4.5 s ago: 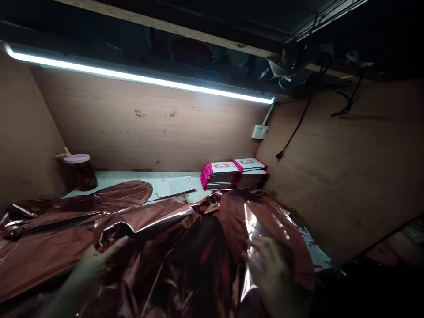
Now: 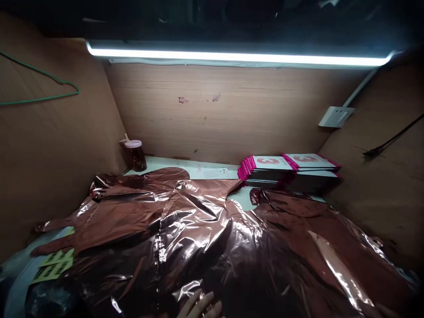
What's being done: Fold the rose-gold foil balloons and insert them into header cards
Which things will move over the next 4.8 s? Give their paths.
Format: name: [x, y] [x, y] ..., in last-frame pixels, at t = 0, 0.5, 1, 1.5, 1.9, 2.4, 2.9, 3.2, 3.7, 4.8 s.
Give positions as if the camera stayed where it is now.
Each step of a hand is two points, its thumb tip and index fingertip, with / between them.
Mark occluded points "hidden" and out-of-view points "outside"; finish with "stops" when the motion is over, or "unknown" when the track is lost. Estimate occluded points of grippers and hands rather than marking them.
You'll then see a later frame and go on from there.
rose-gold foil balloon: hidden [207, 235] [195, 250] [204, 277] [199, 270] [197, 246] [201, 243] [205, 247] [218, 269] [231, 274]

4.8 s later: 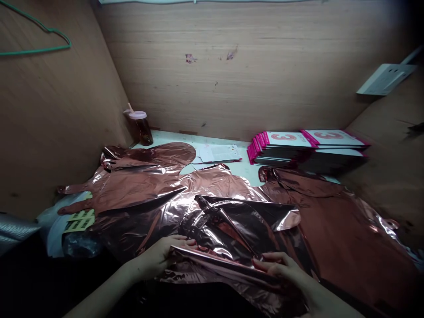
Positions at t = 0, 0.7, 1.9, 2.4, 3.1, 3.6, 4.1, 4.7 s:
rose-gold foil balloon: [235, 238] [239, 232] [241, 237] [251, 244] [234, 250] [222, 245] [218, 220] [217, 250]
left hand: [184, 258]/[198, 248] [186, 229]/[184, 240] [234, 263]/[223, 225] [218, 252]/[208, 232] [222, 242]/[225, 224] [207, 273]/[228, 251] [206, 227]/[205, 216] [205, 281]/[218, 250]
right hand: [287, 313]/[261, 264] [276, 246]/[270, 246] [256, 225]/[259, 213] [238, 245]/[227, 241] [249, 296]/[240, 251] [242, 264]/[223, 251] [230, 226]/[230, 222] [226, 312]/[219, 246]

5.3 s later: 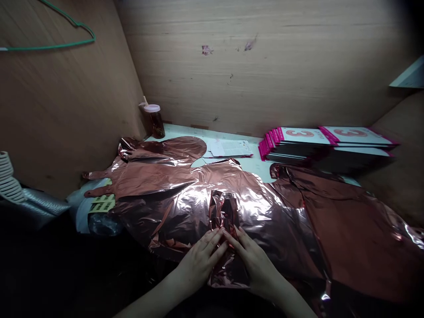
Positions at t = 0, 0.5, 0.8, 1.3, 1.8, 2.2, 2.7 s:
rose-gold foil balloon: [226, 240] [231, 221] [225, 217] [222, 215] [218, 212] [222, 207] [228, 205]
left hand: [214, 255]/[229, 242] [215, 230]/[218, 233] [213, 208]/[212, 211] [215, 210]/[225, 196] [212, 227]/[219, 195] [223, 158]/[218, 158] [215, 149]/[211, 150]
right hand: [234, 270]/[228, 232] [239, 237]/[231, 231] [237, 207]/[236, 210] [224, 208]/[225, 194] [224, 212]/[221, 196] [209, 234]/[214, 200] [216, 231]/[213, 199]

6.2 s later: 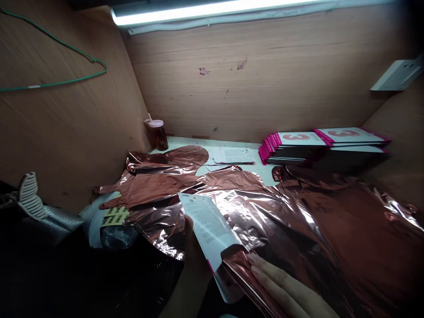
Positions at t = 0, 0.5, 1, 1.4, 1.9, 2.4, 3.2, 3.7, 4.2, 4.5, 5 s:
rose-gold foil balloon: [250, 283] [259, 279] [239, 279] [236, 285] hidden hidden hidden hidden hidden hidden hidden
pink and white header card: [213, 243] [221, 241] [215, 232] [222, 235] [233, 263] [240, 234] [235, 223] [240, 224] [241, 228] [239, 223] [238, 218]
white adhesive backing strip: hidden hidden hidden hidden hidden hidden hidden hidden [368, 255] [332, 215] [332, 215]
left hand: [209, 220]/[210, 218] [197, 210]/[220, 211] [198, 214]/[224, 212] [202, 221]/[229, 220] [215, 218]/[218, 209] [225, 193]/[218, 183] unknown
right hand: [269, 317]/[255, 277] [276, 306]/[261, 261] [249, 294]/[236, 262] [234, 287]/[225, 260] unknown

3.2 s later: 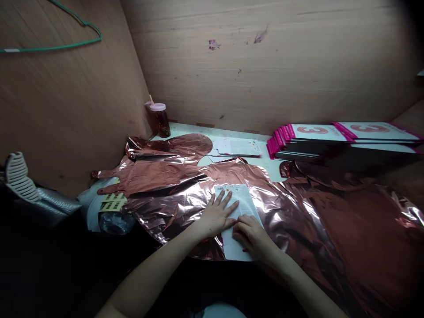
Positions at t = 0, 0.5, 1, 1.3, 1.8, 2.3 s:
pink and white header card: [237, 221] [242, 222] [245, 228] [242, 222] [241, 217] [253, 224]
white adhesive backing strip: hidden hidden [380, 264] [344, 218] stops

